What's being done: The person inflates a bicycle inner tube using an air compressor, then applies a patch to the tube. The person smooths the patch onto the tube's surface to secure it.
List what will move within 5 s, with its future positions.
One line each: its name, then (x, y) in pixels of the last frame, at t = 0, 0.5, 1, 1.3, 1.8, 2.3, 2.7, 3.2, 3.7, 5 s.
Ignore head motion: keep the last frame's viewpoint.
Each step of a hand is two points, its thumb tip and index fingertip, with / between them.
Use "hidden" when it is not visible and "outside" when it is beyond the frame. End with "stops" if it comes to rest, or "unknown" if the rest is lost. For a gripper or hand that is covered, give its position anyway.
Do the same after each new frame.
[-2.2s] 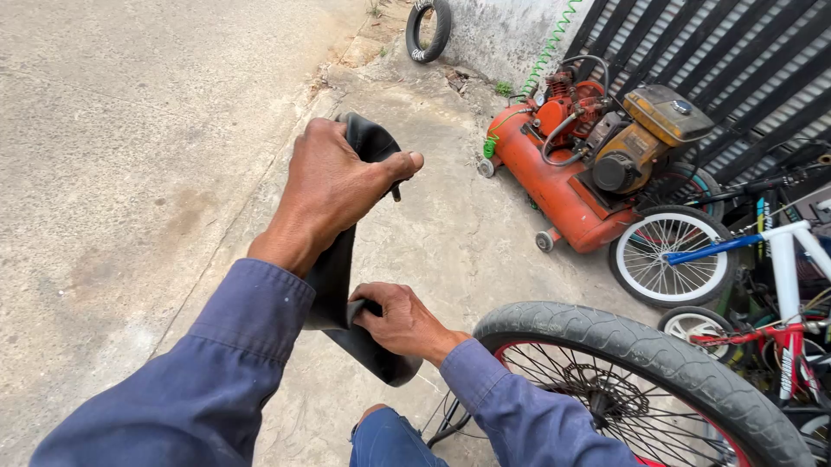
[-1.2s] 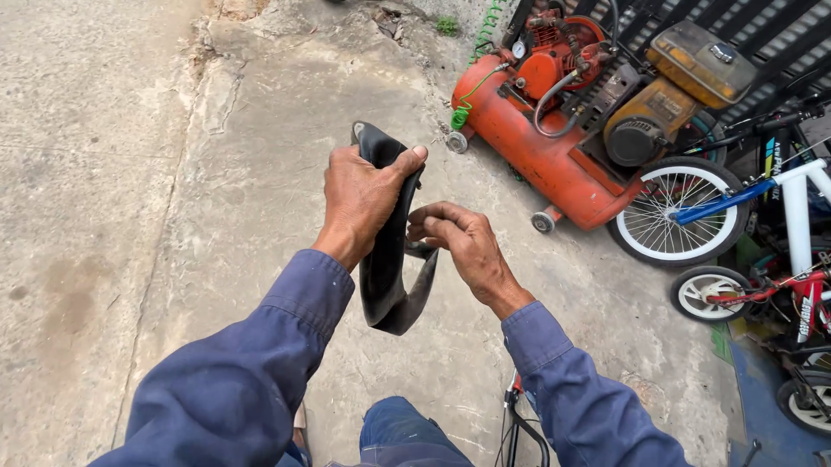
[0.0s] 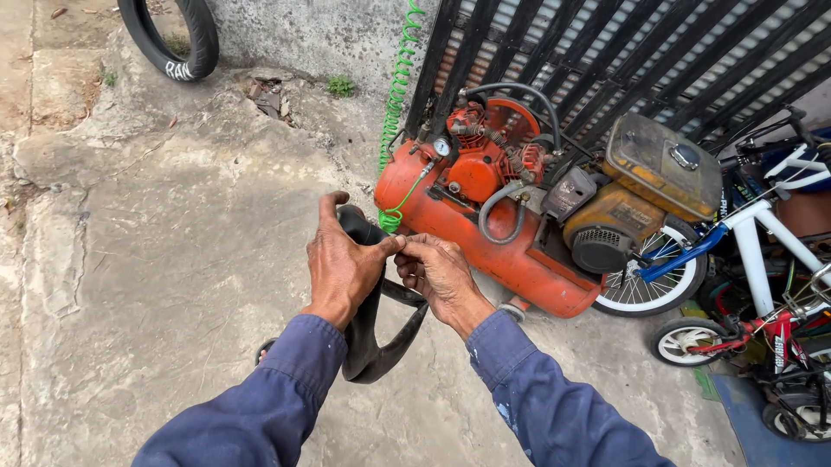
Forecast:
black rubber inner tube: (366, 305) (350, 167) (366, 119) (368, 110) (351, 49) (357, 71) (363, 69) (376, 67) (380, 70) outside
left hand: (401, 243)/(347, 199) (376, 120)/(365, 115) (393, 84)/(380, 81) (393, 84)/(382, 70) (388, 72)/(380, 60) (387, 51)/(378, 39) (390, 45)/(380, 34) (404, 41)/(392, 30) (402, 39)/(389, 28) outside
right hand: (404, 243)/(403, 249) (394, 131)/(385, 142) (450, 163)/(447, 173) (459, 169)/(478, 191) (470, 182)/(485, 196) (442, 177)/(450, 189) (574, 180)/(584, 189) (618, 177)/(634, 166) (619, 168)/(634, 155) outside

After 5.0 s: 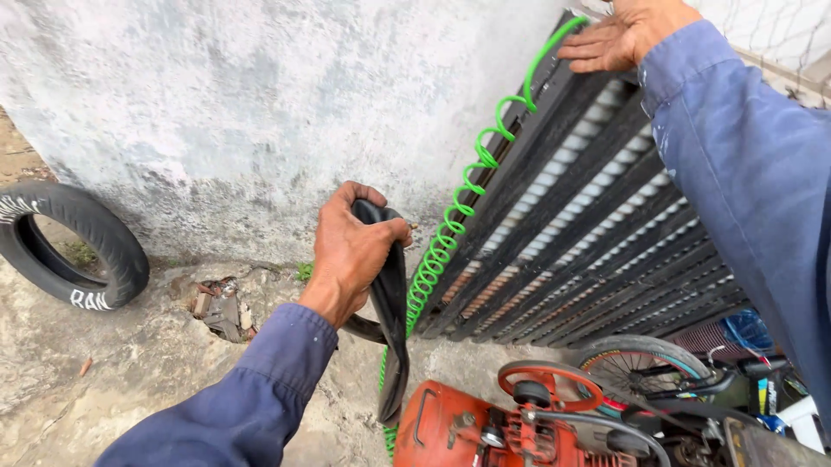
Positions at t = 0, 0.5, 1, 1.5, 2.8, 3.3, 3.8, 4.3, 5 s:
black rubber inner tube: (391, 305) (317, 305) (310, 300) (274, 252) (197, 313) (181, 348) (173, 360) (95, 391) (110, 395)
green coiled air hose with metal inflator: (434, 259) (452, 276) (472, 281) (405, 360) (377, 426) (390, 421) (398, 410) (374, 417) (377, 428)
left hand: (409, 229)/(385, 202) (335, 227)/(274, 193) (292, 236)/(290, 238) (299, 170)/(250, 120) (221, 200)/(181, 158) (202, 238)/(165, 204) (190, 247)/(159, 200) (155, 294)/(153, 269) (155, 305)/(152, 283)
right hand: outside/(572, 31) outside (679, 24)/(654, 26) (411, 257)/(394, 269) (363, 304)/(369, 348) (350, 323)/(366, 360) (343, 329)/(351, 371) (342, 329)/(344, 356) (324, 344)/(342, 393)

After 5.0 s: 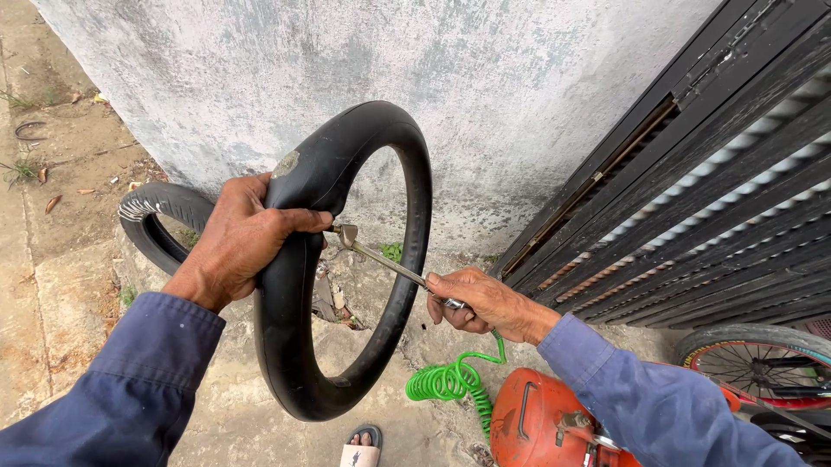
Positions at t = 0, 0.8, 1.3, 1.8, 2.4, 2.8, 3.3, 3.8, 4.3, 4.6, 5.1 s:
black rubber inner tube: (286, 279) (280, 276) (278, 277) (283, 270) (287, 276) (291, 286) (331, 265) (320, 237) (306, 219) (295, 190) (215, 207)
green coiled air hose with metal inflator: (448, 381) (451, 390) (464, 384) (453, 387) (463, 389) (473, 390) (453, 384) (456, 364) (571, 339) (581, 342) (525, 309)
left hand: (322, 219)/(317, 205) (325, 220)/(328, 202) (325, 225)/(325, 207) (327, 219)/(328, 201) (328, 226)/(323, 210) (336, 238)/(329, 224) (382, 207)/(376, 188) (376, 194)/(376, 180) (366, 157)/(364, 143) (325, 82)/(332, 89) (265, 70)/(279, 56)
right hand: (434, 278)/(440, 323) (429, 283)/(449, 328) (429, 283)/(451, 330) (431, 281)/(453, 327) (433, 282)/(458, 327) (437, 286)/(466, 329) (462, 254)/(480, 293) (508, 251)/(522, 296) (795, 48)/(816, 56) (758, 57)/(769, 65) (662, 60)/(671, 68)

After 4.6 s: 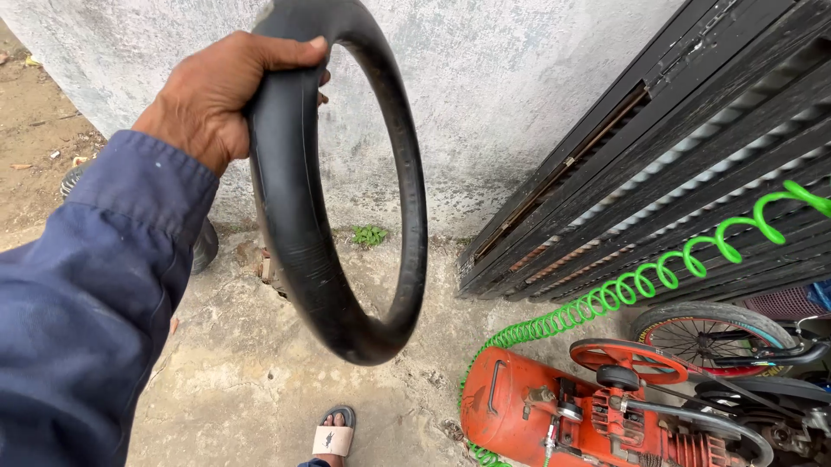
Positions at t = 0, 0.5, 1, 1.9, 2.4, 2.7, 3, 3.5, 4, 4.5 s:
black rubber inner tube: (288, 182) (212, 216) (206, 197) (196, 166) (213, 161) (326, 116) (369, 267) (387, 219) (399, 216) (388, 205)
green coiled air hose with metal inflator: (591, 305) (540, 280) (557, 299) (565, 239) stops
left hand: (318, 50)/(318, 57) (262, 40)/(273, 20) unknown
right hand: (763, 17)/(763, 25) (677, 21)/(673, 28) (592, 62)/(618, 35) (295, 285)/(330, 251) (304, 269)/(363, 245) (325, 218)/(375, 212) (382, 214)/(386, 201) (393, 194)/(399, 192) (412, 157)/(420, 155) (423, 148)/(425, 163)

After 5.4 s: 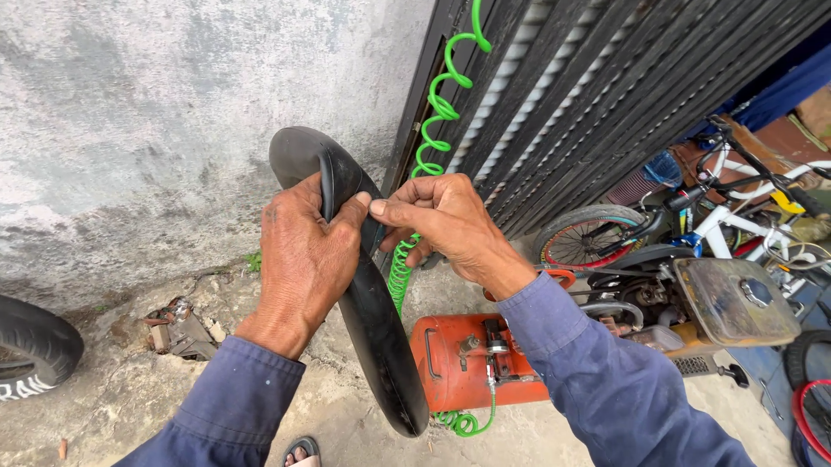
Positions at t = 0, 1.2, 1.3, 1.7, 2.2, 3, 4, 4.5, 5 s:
black rubber inner tube: (364, 285) (757, 356) (771, 337) (820, 271) outside outside outside outside outside
left hand: (361, 196)/(359, 201) (817, 233)/(800, 243) outside/(824, 237) outside outside outside outside outside outside
right hand: (389, 210)/(388, 218) (759, 293)/(768, 297) (781, 286)/(789, 295) outside outside outside outside outside outside

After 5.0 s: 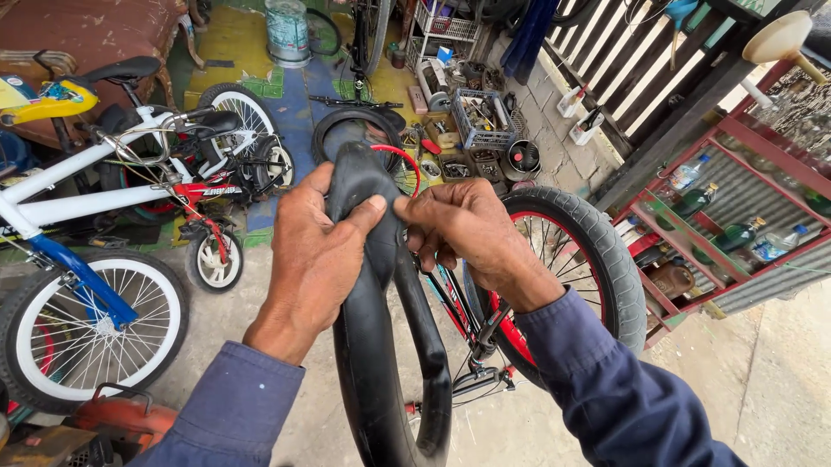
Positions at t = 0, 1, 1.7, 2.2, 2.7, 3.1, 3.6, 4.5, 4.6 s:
black rubber inner tube: (366, 311) (302, 284) (296, 267) (301, 264) (316, 272) (311, 263) (306, 270) (322, 275) (329, 269)
left hand: (378, 200)/(373, 177) (323, 167)/(327, 166) (329, 153)/(334, 153) (320, 144)/(327, 132) (333, 164)/(336, 159) (324, 148)/(328, 145) (341, 162)/(347, 158) (371, 174)/(378, 175) (380, 172)/(385, 174)
right hand: (410, 204)/(409, 228) (345, 204)/(348, 184) (359, 184)/(360, 173) (362, 176)/(369, 169) (363, 191)/(362, 194) (343, 196)/(338, 165) (355, 211)/(355, 188) (381, 214)/(384, 202) (390, 211)/(394, 199)

